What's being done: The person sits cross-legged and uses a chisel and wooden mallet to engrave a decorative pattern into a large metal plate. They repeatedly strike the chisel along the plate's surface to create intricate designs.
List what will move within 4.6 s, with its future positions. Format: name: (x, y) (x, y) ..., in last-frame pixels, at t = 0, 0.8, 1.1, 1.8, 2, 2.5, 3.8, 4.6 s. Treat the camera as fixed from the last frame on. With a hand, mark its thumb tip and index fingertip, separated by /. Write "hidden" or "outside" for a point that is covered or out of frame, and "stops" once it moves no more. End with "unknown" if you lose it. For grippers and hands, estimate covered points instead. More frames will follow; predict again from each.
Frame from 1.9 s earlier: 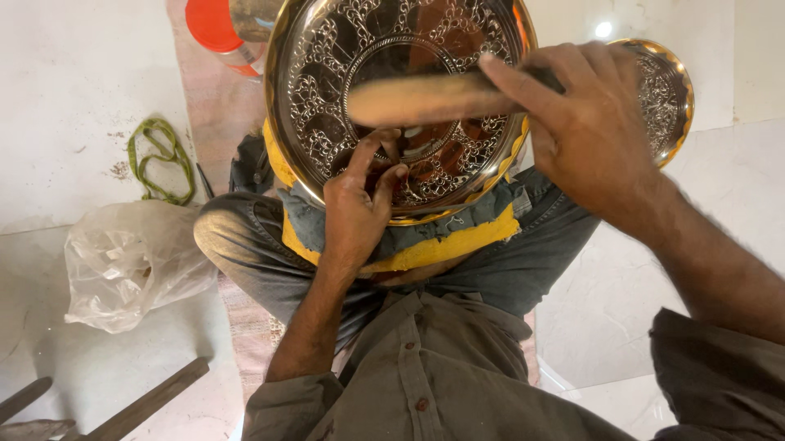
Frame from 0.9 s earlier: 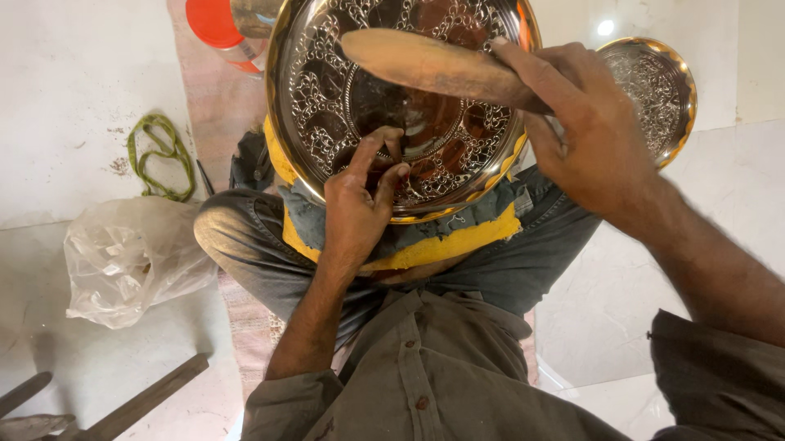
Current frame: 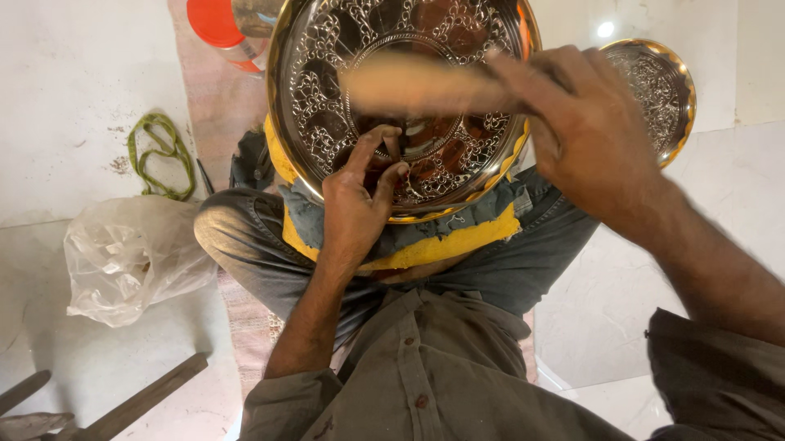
wooden mallet stick: (469, 88) (493, 108) (493, 115) (485, 88) (495, 72) (483, 73) (459, 60) (490, 81)
small metal chisel: (394, 148) (326, 154) (356, 168) (387, 161) stops
left hand: (401, 168)/(392, 131) (342, 157)/(308, 126) (379, 168)/(362, 149) (396, 174)/(383, 142) (393, 174)/(381, 141) (397, 172)/(383, 145) (393, 176)/(388, 143) (399, 175)/(392, 141)
right hand: (529, 112)/(495, 60) (533, 138)/(520, 91) (529, 160)/(526, 108) (523, 116)/(480, 72) (512, 95)/(471, 50) (509, 76)/(450, 50) (516, 95)/(482, 29) (534, 93)/(480, 56)

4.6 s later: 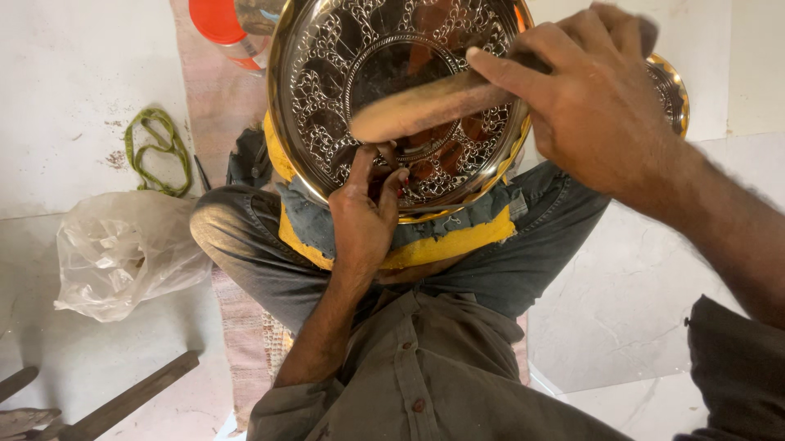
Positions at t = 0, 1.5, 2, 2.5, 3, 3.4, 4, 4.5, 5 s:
wooden mallet stick: (488, 86) (503, 77) (499, 79) (487, 81) (471, 87) (504, 110) (495, 98) (481, 76) (499, 96)
small metal chisel: (389, 158) (390, 157) (391, 157) (392, 158) (392, 158) (371, 159) (383, 166) (393, 160) (404, 147)
left hand: (396, 177)/(390, 143) (399, 173)/(391, 140) (401, 174)/(393, 148) (400, 172)/(393, 147) (403, 173)/(394, 144) (390, 165)/(370, 141) (400, 177)/(385, 162) (407, 174)/(398, 148) (416, 170)/(412, 125)
right hand: (531, 99)/(479, 61) (539, 86)/(491, 61) (533, 84)/(487, 58) (527, 91)/(485, 57) (515, 99)/(476, 47) (538, 127)/(509, 89) (517, 112)/(477, 83) (537, 98)/(503, 51) (550, 111)/(511, 78)

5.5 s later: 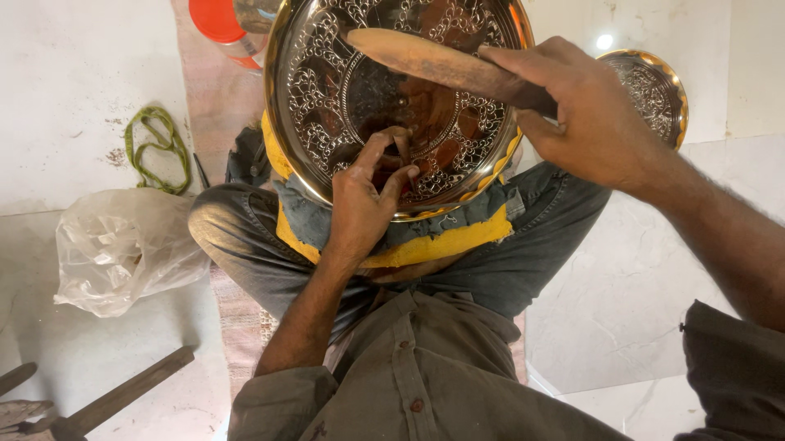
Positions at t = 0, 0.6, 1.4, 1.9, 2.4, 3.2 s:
wooden mallet stick: (466, 72) (493, 93) (487, 49) (480, 71) (501, 92) (487, 55)
right hand: (521, 117)/(492, 54) (543, 99)/(494, 78) (531, 99)/(518, 35) (529, 113)/(502, 57) (548, 101)/(503, 69) (534, 105)/(515, 41)

